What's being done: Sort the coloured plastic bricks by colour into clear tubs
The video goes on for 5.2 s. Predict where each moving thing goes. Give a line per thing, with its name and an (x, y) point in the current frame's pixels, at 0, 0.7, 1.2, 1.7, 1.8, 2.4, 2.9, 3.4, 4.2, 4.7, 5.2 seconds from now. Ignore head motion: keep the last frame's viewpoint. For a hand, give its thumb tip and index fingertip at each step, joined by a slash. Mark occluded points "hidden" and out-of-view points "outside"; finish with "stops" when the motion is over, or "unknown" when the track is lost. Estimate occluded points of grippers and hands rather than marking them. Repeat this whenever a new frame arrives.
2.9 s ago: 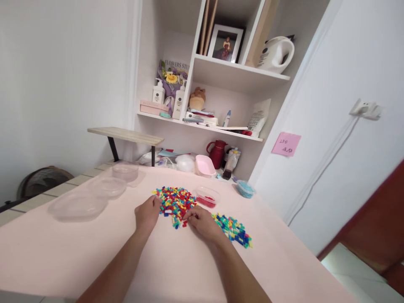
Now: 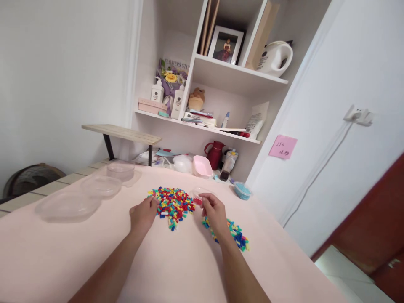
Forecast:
small red brick: hidden hidden hidden hidden hidden hidden hidden (182, 225) (182, 225) (180, 224) (192, 210)
right hand: (203, 198)/(198, 197) (187, 224)/(177, 223) (186, 226)/(177, 220) (191, 222)/(181, 219) (191, 224)/(181, 218) (190, 226)/(182, 225) (189, 228)/(183, 227) (195, 209)/(192, 209) (188, 221)/(183, 219) (185, 226)/(178, 224) (193, 202)/(191, 208)

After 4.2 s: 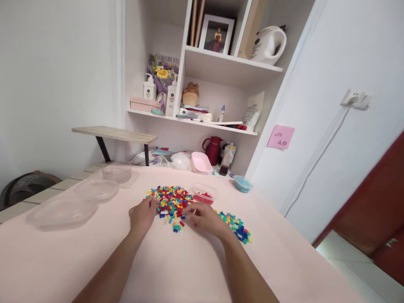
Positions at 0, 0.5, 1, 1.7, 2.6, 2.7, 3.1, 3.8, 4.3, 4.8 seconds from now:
small red brick: (182, 224) (181, 223) (191, 208) (208, 192) hidden hidden hidden hidden hidden hidden
left hand: (153, 201)/(160, 205) (154, 201)/(160, 206) (153, 200)/(159, 205) (153, 201)/(160, 204) (154, 201)/(159, 206) (154, 200)/(159, 206) (153, 201)/(160, 205) (156, 196)/(161, 198) (180, 212)/(185, 208) (178, 209)/(182, 206)
right hand: (188, 218)/(183, 217) (186, 224)/(179, 223) (192, 200)/(190, 206) (210, 189)/(205, 187) (193, 214)/(186, 215) (194, 217)/(186, 214) (190, 218)/(187, 218) (188, 206)/(191, 216) (184, 205)/(187, 215) (191, 196)/(187, 213)

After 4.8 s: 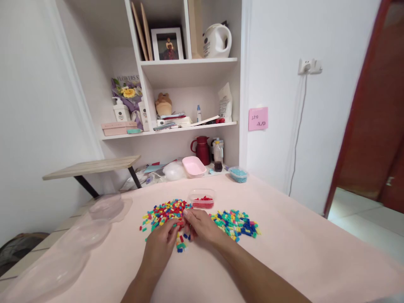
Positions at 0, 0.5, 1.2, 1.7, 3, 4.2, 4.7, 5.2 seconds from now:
left hand: (177, 228)/(181, 223) (178, 229)/(180, 231) (180, 230)/(182, 242) (178, 225)/(180, 235) (172, 226)/(176, 223) (170, 226)/(171, 219) (169, 227)/(173, 222) (173, 227)/(179, 226)
right hand: (184, 210)/(186, 230) (179, 217)/(184, 237) (179, 218)/(184, 240) (180, 216)/(182, 234) (206, 192)/(203, 191) (181, 212)/(182, 212) (192, 203)/(183, 208) (195, 201)/(185, 206)

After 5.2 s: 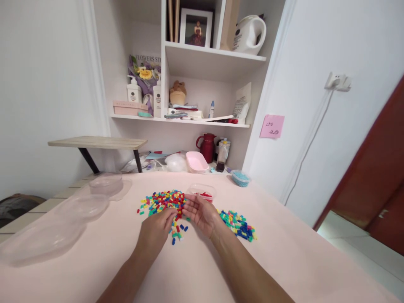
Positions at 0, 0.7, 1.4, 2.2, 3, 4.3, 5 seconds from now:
small red brick: (178, 229) (178, 229) (179, 227) (212, 186) hidden hidden hidden
left hand: (172, 215)/(177, 215) (167, 209)/(173, 207) (140, 200)/(150, 205) (145, 200)/(152, 204) (146, 202)/(153, 208) (169, 222)/(178, 232) (166, 225)/(177, 232)
right hand: (196, 194)/(186, 197) (189, 203)/(187, 205) (182, 231)/(177, 228) (214, 186)/(212, 186) (187, 214)/(177, 212) (195, 221)/(188, 223) (191, 219)/(182, 218)

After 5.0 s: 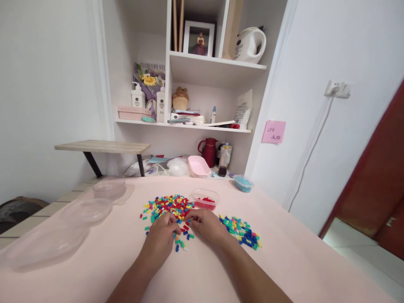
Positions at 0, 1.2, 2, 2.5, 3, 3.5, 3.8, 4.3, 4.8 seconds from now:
small red brick: hidden hidden (188, 224) (182, 218) (180, 218) (209, 189) hidden hidden hidden
left hand: (170, 231)/(180, 238) (163, 224)/(173, 229) (171, 221)/(178, 217) (180, 223)/(181, 219) (178, 221)/(179, 224) (162, 208)/(165, 204) (161, 211)/(167, 207) stops
right hand: (195, 225)/(186, 223) (194, 222)/(187, 221) (191, 230)/(188, 226) (183, 220)/(186, 218) (182, 220)/(183, 222) (213, 191)/(210, 191) (206, 199)/(201, 196) (182, 232)/(183, 234) (184, 228)/(189, 231)

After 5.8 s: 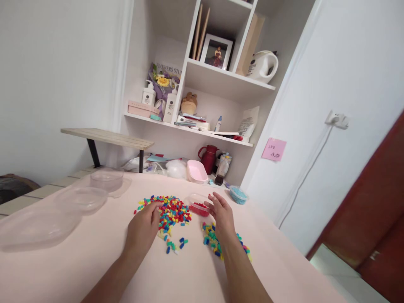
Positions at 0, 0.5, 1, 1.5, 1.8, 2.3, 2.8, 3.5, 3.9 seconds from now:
small bunch of blue, green and yellow bricks: (174, 244) (174, 244) (172, 242) (171, 242) (171, 243) (174, 237) (196, 242) (232, 251) (232, 251)
left hand: (156, 210)/(163, 206) (152, 206)/(157, 203) (152, 206)/(157, 204) (152, 206)/(157, 205) (152, 207)/(157, 205) (152, 208)/(157, 205) (152, 209)/(157, 207) (148, 208)/(153, 207) (139, 212)/(147, 209)
right hand: (213, 196)/(214, 195) (178, 223)/(170, 224) (178, 228)/(165, 226) (174, 234)/(162, 233) (174, 233)/(162, 234) (173, 243)/(169, 234) (171, 235)/(171, 238) (192, 216)/(181, 210) (189, 217)/(181, 214)

